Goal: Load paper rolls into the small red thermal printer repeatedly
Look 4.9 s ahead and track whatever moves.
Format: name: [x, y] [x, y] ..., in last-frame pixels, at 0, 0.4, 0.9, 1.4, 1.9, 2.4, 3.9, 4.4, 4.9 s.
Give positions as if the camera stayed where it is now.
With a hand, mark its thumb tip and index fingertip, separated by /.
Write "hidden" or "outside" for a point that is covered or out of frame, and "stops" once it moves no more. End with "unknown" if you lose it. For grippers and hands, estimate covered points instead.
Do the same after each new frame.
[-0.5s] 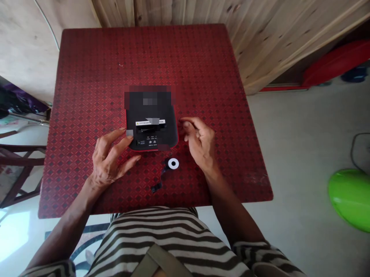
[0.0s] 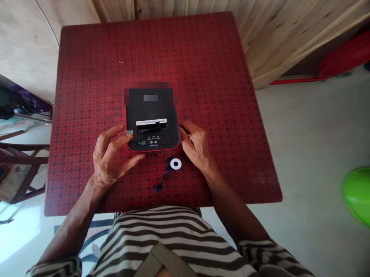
black paper roll with white core: hidden [150, 117] [147, 116] [144, 114] [204, 108] stops
black paper roll with white core: [175, 164] [175, 164] [175, 164] [175, 164] [175, 164] [175, 164] [144, 125] [149, 128] hidden
left hand: [142, 155]/[132, 136] [143, 152]/[132, 136] [143, 153]/[133, 136] [142, 152]/[133, 136] [142, 151]/[133, 134] [142, 152]/[132, 135] [139, 157]/[124, 132] [128, 81]/[134, 63] [152, 160]/[149, 122]
right hand: [176, 127]/[168, 126] [177, 127]/[169, 127] [145, 111]/[140, 116] [143, 114]/[142, 116] [193, 110]/[203, 106] [188, 159]/[189, 148] [144, 123]/[143, 123] [159, 132]/[149, 138] [159, 139]/[149, 140]

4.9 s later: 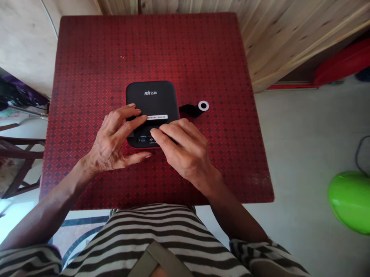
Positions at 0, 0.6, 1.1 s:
left hand: [151, 157]/[149, 119] [150, 154]/[147, 122] [139, 150]/[133, 133]
right hand: [159, 136]/[149, 137] [162, 142]/[152, 132] [166, 150]/[171, 128]

